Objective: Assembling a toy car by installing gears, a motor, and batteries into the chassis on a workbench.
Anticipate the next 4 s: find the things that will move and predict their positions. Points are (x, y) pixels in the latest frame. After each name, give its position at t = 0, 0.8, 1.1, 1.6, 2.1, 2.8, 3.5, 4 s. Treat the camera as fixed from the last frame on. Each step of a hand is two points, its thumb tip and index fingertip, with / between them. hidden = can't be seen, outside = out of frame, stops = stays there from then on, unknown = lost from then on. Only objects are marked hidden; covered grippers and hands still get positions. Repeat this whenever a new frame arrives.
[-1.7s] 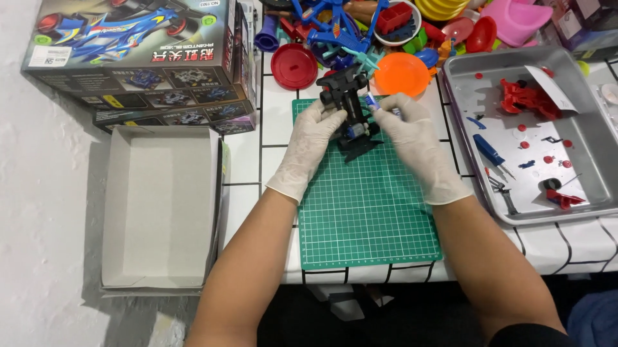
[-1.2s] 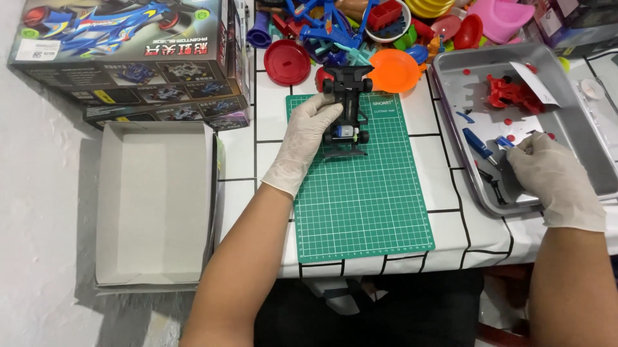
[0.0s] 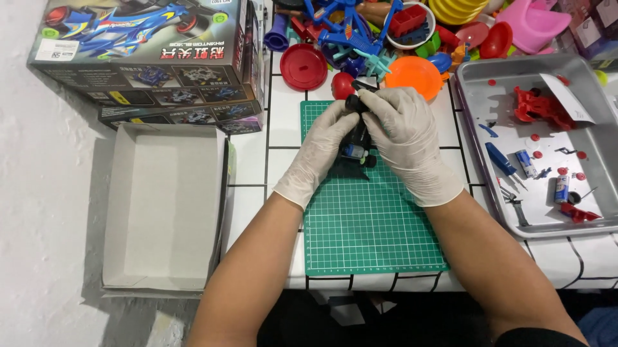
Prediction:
left hand: (365, 116)/(370, 109) (367, 117)/(370, 113) (365, 115)/(371, 105) (362, 120)/(366, 115) (357, 120)/(363, 124) (366, 121)/(373, 118) (353, 110)/(367, 116) (358, 107)/(364, 108)
right hand: (366, 111)/(361, 92) (365, 112)/(360, 97) (366, 112)/(362, 97) (363, 110)/(363, 100) (363, 113)/(360, 100) (363, 114)/(361, 102) (381, 106)/(376, 84) (417, 143)/(407, 128)

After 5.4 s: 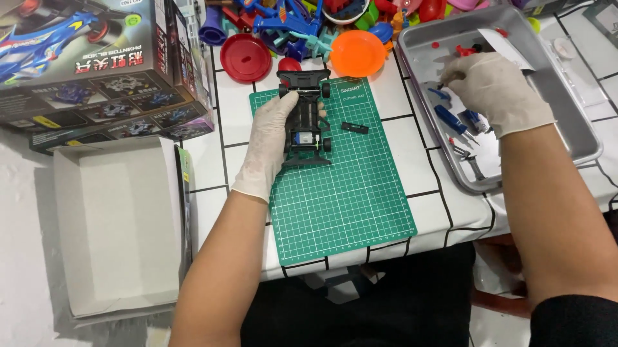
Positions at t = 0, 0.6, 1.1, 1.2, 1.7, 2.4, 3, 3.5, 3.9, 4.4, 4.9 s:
red toy car body shell: (470, 53) (475, 58) (480, 62) stops
thin metal shaft with gears: hidden (415, 65) (328, 78) (327, 80) (320, 94) (310, 113) stops
left hand: (298, 90)/(316, 93) (293, 84)/(309, 86) (307, 86)/(311, 89) (309, 88)/(312, 91) (315, 91)/(318, 90) (310, 93)/(315, 93) (308, 94)/(314, 96) (308, 93)/(315, 96) (310, 94)/(314, 97) (311, 94)/(314, 94) (302, 95)/(313, 97)
right hand: (453, 83)/(444, 83) (417, 73)/(417, 63) (330, 85)/(336, 70) (329, 88)/(334, 72) (326, 91)/(331, 79) (318, 94)/(314, 90) (325, 92)/(319, 96) (323, 94)/(314, 88) (321, 94)/(316, 92) (321, 94)/(317, 92) (314, 89)/(316, 87)

